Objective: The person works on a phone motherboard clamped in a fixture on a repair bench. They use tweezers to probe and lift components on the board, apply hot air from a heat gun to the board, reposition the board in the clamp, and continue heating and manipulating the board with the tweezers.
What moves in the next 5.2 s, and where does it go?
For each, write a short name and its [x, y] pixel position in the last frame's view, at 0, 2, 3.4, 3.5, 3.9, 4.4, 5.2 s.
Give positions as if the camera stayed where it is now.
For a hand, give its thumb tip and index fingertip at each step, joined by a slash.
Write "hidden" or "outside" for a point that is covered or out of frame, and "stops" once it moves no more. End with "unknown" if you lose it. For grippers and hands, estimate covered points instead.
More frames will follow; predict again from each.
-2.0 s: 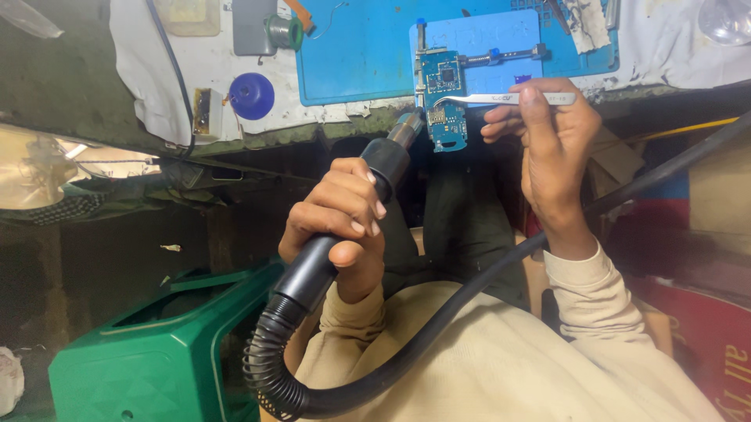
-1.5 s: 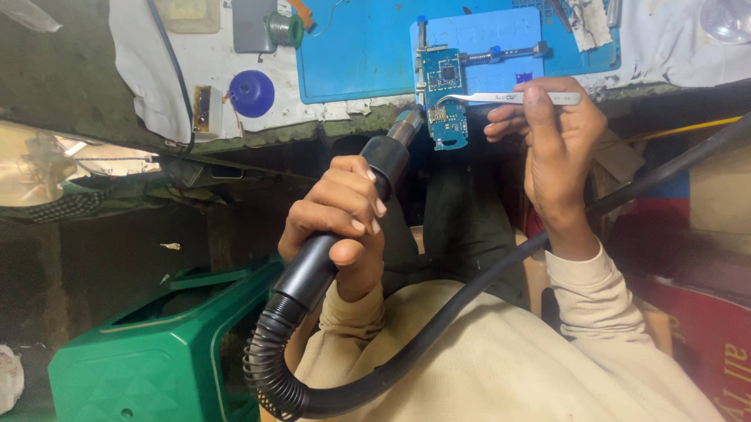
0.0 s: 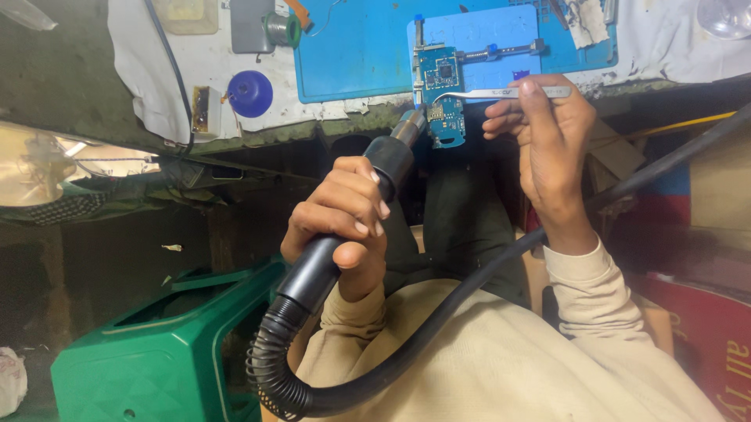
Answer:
curved metal tweezers: [502, 94] [501, 93] [503, 96] [503, 96] [503, 96] [503, 95] [550, 85]
left hand: [352, 267]/[356, 227] [352, 252]/[356, 218] [349, 248]/[357, 215] [348, 249]/[356, 216] [346, 250]/[354, 216] [346, 250]/[354, 216] [338, 287]/[347, 238]
right hand: [532, 84]/[516, 87] [532, 85]/[516, 89] [530, 88]/[514, 90] [531, 87]/[515, 90] [530, 87]/[515, 88] [530, 88]/[514, 90] [592, 84]/[570, 86]

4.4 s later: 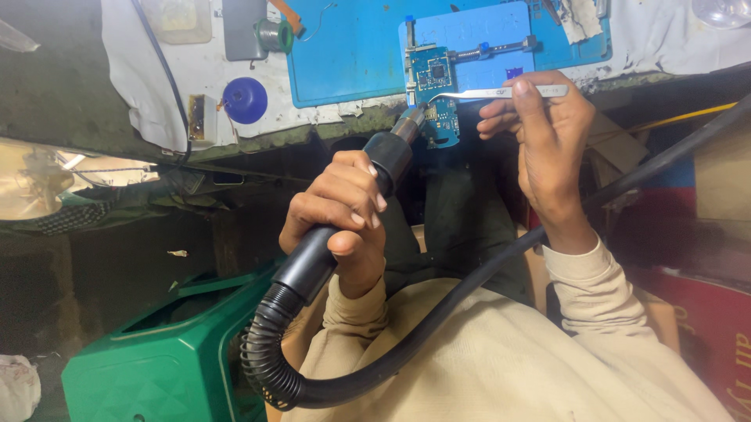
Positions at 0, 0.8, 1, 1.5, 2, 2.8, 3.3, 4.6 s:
black hot air gun with hose: [349, 206] [347, 218] [340, 230] [323, 242] [295, 227] [319, 240] [355, 222] [358, 245]
curved metal tweezers: [499, 93] [546, 81] [563, 82] [631, 148] [560, 207] [567, 194] [615, 194] [642, 184]
left hand: [342, 252]/[351, 219] [335, 290]/[344, 240] [332, 328]/[339, 268] [319, 335]/[323, 278] [281, 310]/[284, 271] [295, 327]/[318, 283] [330, 282]/[352, 264] [332, 310]/[357, 287]
right hand: [526, 84]/[510, 87] [589, 79]/[566, 81] [609, 80]/[586, 83] [668, 171]/[656, 152] [559, 208]/[571, 209] [599, 221]/[580, 193] [647, 222]/[631, 195] [683, 207]/[659, 185]

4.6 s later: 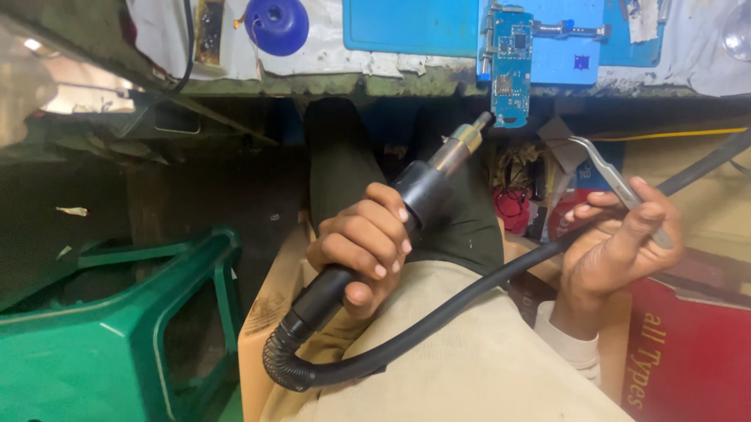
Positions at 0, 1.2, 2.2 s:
black hot air gun with hose: [385, 225] [478, 246] [289, 209]
curved metal tweezers: [622, 188] [602, 185] [580, 109]
left hand: [359, 298]/[375, 271] [546, 311]/[500, 292] [286, 335]/[277, 291]
right hand: [659, 212]/[632, 189] [620, 203]/[609, 191] [581, 126]/[599, 109]

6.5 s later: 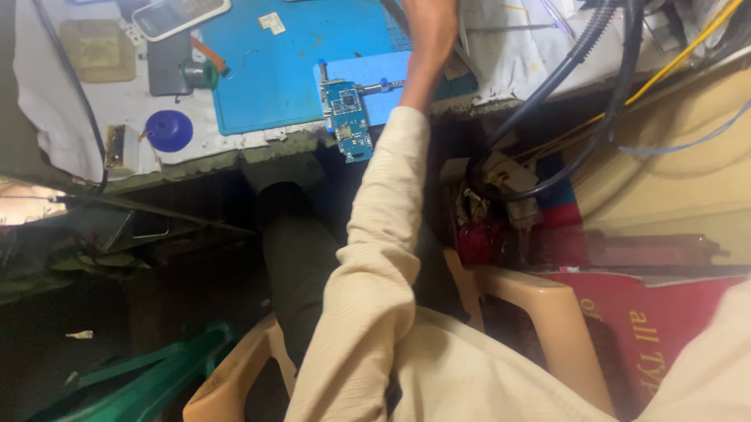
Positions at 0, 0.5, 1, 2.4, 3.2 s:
curved metal tweezers: hidden hidden hidden [463, 54] [421, 113]
right hand: [717, 60]/[707, 86] [742, 102]/[706, 117] [628, 140]/[640, 124] [479, 64]/[479, 55] [423, 123]/[422, 106]

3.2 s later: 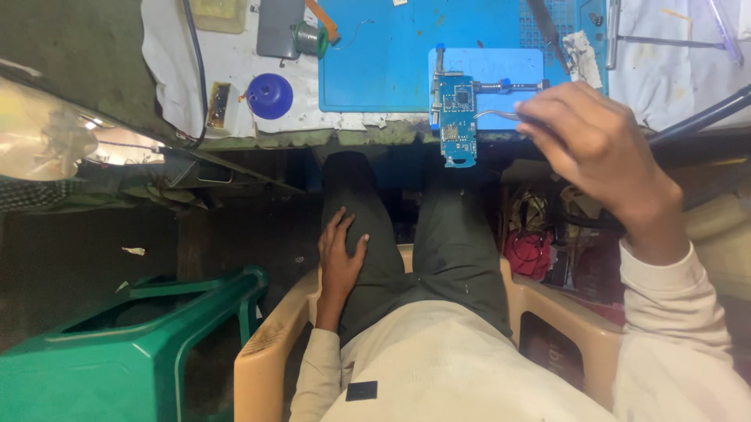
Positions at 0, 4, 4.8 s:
curved metal tweezers: [522, 117] hidden outside

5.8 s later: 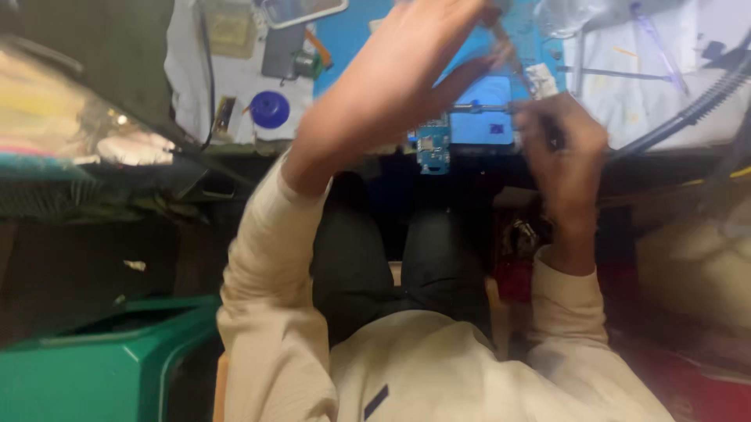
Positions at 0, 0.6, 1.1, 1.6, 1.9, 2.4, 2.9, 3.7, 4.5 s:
curved metal tweezers: [522, 109] [488, 145] [489, 139] [488, 134] [497, 131] [557, 160] [670, 282] [708, 293] hidden
left hand: [468, 98]/[463, 50] [384, 263]/[371, 246] [381, 260]/[372, 247] [383, 260]/[374, 247] [382, 260]/[374, 247] [375, 263]/[365, 251] [357, 267]/[349, 253] [352, 266]/[344, 255] [341, 265]/[333, 251]
right hand: [529, 112]/[529, 112] [482, 149]/[486, 139] [490, 146]/[490, 136] [494, 138]/[489, 130] [499, 135]/[498, 127] [566, 166]/[566, 159] [670, 286]/[674, 280] [714, 311]/[711, 300] [714, 407]/[708, 388]

